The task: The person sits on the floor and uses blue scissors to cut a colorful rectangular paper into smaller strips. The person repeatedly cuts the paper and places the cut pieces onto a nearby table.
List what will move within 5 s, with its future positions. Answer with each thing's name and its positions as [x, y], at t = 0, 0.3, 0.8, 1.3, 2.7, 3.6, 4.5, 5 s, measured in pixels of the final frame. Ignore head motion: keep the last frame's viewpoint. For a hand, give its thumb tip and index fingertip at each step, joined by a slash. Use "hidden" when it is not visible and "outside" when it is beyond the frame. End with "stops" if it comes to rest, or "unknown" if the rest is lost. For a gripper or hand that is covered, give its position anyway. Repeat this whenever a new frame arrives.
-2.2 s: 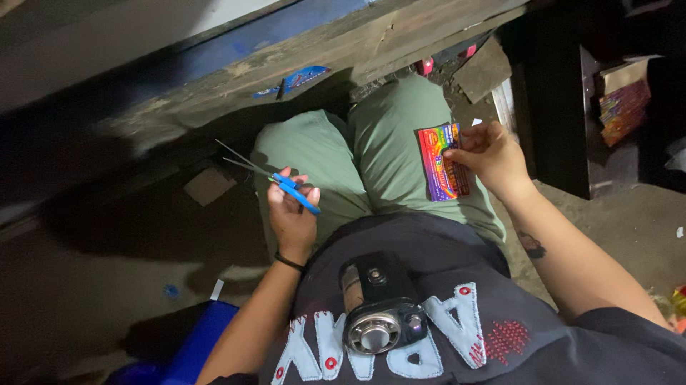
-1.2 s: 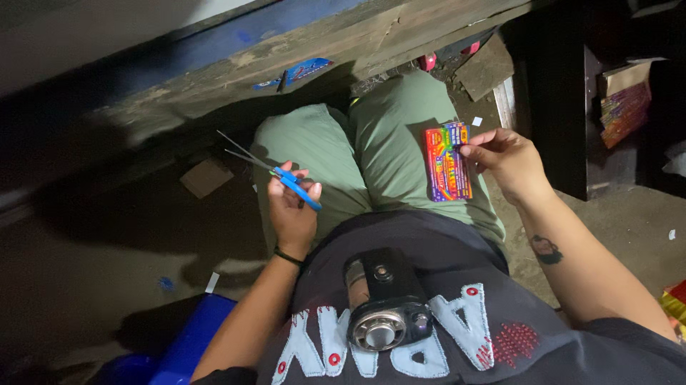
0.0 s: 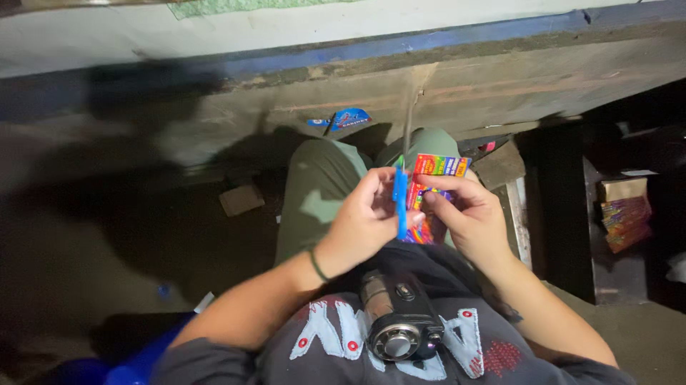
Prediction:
blue-handled scissors: [402, 166] [373, 169] [384, 194] [385, 194] [383, 199] [381, 179] [394, 205] [393, 205]
colorful paper label with white back: [434, 198] [448, 207] [443, 228] [445, 231] [446, 238] [444, 233] [432, 239] [432, 238]
left hand: [418, 217]/[406, 176] [343, 222]/[350, 187] [330, 230]/[356, 201] [333, 229]/[363, 204] [328, 227]/[347, 219] [339, 221]/[346, 206] [347, 240]/[358, 224] [343, 238]/[358, 226]
right hand: [431, 198]/[428, 180] [443, 207]/[434, 184] [441, 230]/[428, 205] [442, 234]/[429, 208] [442, 239]/[426, 213] [441, 239]/[423, 210] [431, 244]/[409, 216] [429, 246]/[406, 216]

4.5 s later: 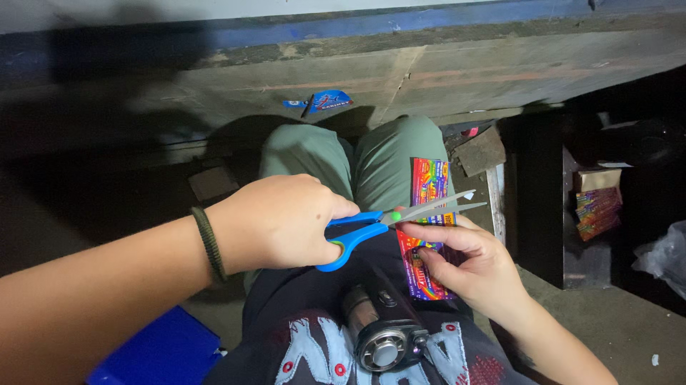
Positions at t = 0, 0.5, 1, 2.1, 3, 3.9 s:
blue-handled scissors: [393, 217] [392, 218] [384, 159] [378, 128] [300, 150] [268, 152]
colorful paper label with white back: [429, 255] [429, 254] [433, 236] [434, 173] outside hidden
left hand: [337, 256]/[349, 233] [332, 252]/[349, 236] [360, 231]/[363, 181] [380, 187]/[371, 138] [324, 171]/[297, 144] [300, 180]/[276, 152]
right hand: [425, 259]/[406, 227] [424, 261]/[403, 227] [429, 233]/[429, 189] [502, 186]/[495, 129] outside [443, 176]/[469, 171]

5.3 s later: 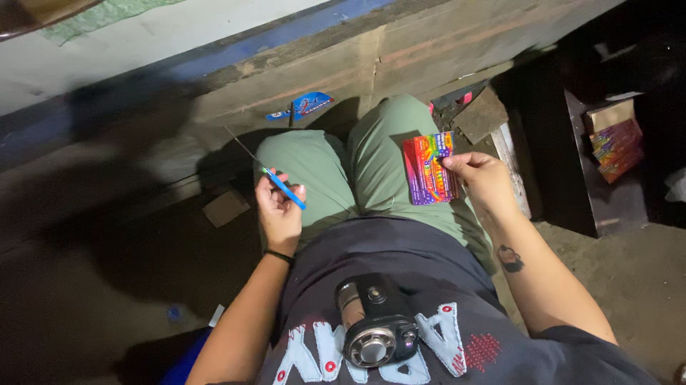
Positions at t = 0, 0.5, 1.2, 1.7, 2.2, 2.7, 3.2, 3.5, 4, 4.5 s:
blue-handled scissors: [268, 172] [347, 136] [327, 161] [327, 181] [326, 185] [333, 186] [332, 186] [334, 187] stops
colorful paper label with white back: [436, 167] [389, 172] [383, 186] [368, 196] [366, 200] [371, 200] [376, 200] stops
left hand: [302, 191]/[273, 171] [374, 180]/[345, 142] [303, 226]/[307, 173] [287, 235]/[307, 192] [287, 239]/[307, 205] [292, 240]/[314, 198] [283, 235]/[312, 210] [289, 233]/[310, 200] stops
right hand: [448, 160]/[447, 162] [415, 157]/[408, 155] [407, 176]/[391, 156] [405, 189]/[389, 172] [401, 195]/[385, 178] stops

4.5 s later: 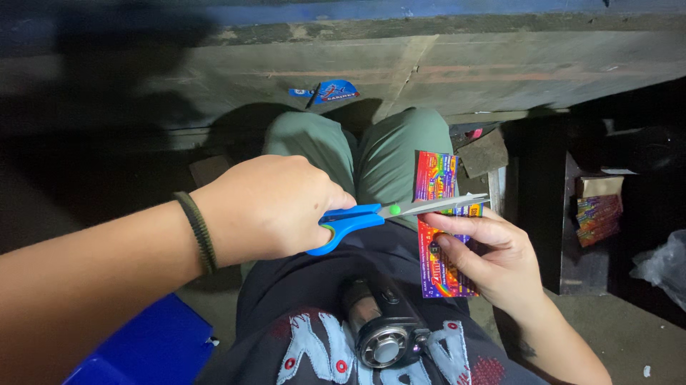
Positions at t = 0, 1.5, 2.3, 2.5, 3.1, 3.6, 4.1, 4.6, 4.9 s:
blue-handled scissors: [391, 211] [423, 123] [430, 123] [428, 116] [362, 166] [368, 173] [320, 167] [313, 161] [312, 159]
colorful paper label with white back: [449, 250] [473, 172] [473, 186] [464, 175] outside outside outside stops
colorful paper label with white back: [435, 180] [435, 180] [435, 180] [435, 180] [435, 180] [435, 180] [435, 180] [453, 204] [451, 204]
left hand: [326, 235]/[351, 212] [403, 189]/[403, 135] [402, 189]/[404, 124] [397, 182]/[400, 117] [355, 202]/[349, 165] [356, 204]/[350, 168] [333, 201]/[313, 165] [327, 195]/[308, 159] [326, 194]/[306, 158]
right hand: [442, 241]/[432, 217] [478, 195]/[497, 129] [475, 207]/[565, 149] [479, 187]/[489, 164] outside outside [469, 137]/[502, 112] [457, 202]/[473, 202] [456, 201]/[468, 203]

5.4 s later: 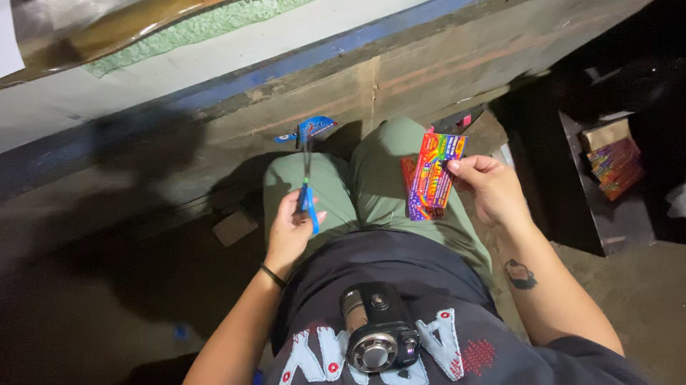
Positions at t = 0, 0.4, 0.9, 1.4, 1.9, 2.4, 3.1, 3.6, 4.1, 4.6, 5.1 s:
blue-handled scissors: [307, 186] [350, 154] [339, 162] [331, 184] [331, 185] [336, 185] [336, 184] [335, 189] [338, 193] [340, 192] [296, 158]
colorful paper label with white back: [437, 170] [392, 172] [406, 185] [406, 195] [404, 201] [405, 201] [405, 201] [406, 205] [406, 208] [406, 207] [398, 198]
left hand: [324, 216]/[306, 190] [369, 201]/[350, 172] [341, 226]/[331, 177] [289, 238]/[320, 197] [294, 243]/[314, 203] [292, 241]/[311, 191] [290, 238]/[312, 202] [288, 236]/[294, 225] [288, 237]/[307, 213] [291, 235]/[313, 214] [294, 216]/[285, 215]
right hand: [454, 163]/[453, 168] [413, 160]/[413, 165] [407, 173]/[391, 156] [412, 187]/[395, 172] [411, 195]/[391, 179] [412, 194]/[393, 178] [410, 195]/[393, 179] [411, 198]/[393, 183] [410, 200]/[390, 185] [409, 199]/[389, 185] [401, 191]/[381, 175]

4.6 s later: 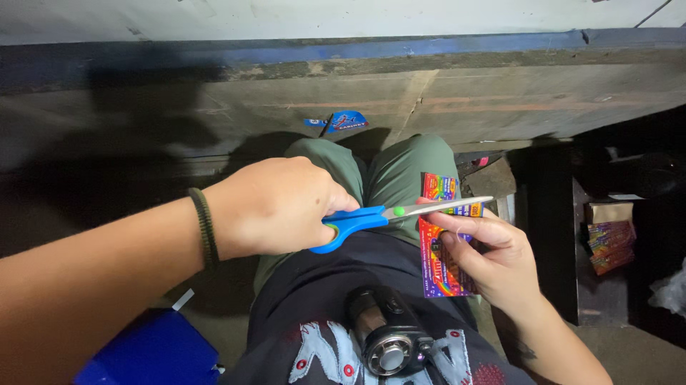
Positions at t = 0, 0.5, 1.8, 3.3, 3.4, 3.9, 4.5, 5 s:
blue-handled scissors: [397, 212] [367, 158] [388, 210] [387, 211] [386, 213] [388, 213] [394, 215] [393, 217]
colorful paper label with white back: [449, 249] [448, 238] [450, 250] [447, 251] [447, 251] [440, 251] [433, 252] [433, 254]
left hand: [329, 237]/[353, 221] [346, 220]/[326, 211] [323, 250]/[355, 207] [313, 245]/[346, 222] [314, 245]/[348, 221] [322, 248]/[353, 227] [329, 256]/[359, 222] [329, 256]/[361, 224]
right hand: [447, 239]/[433, 217] [444, 229]/[430, 205] [450, 242]/[437, 220] [445, 242]/[432, 220] [445, 243]/[431, 221] [437, 244]/[421, 222] [431, 246]/[414, 224] [432, 247]/[413, 226]

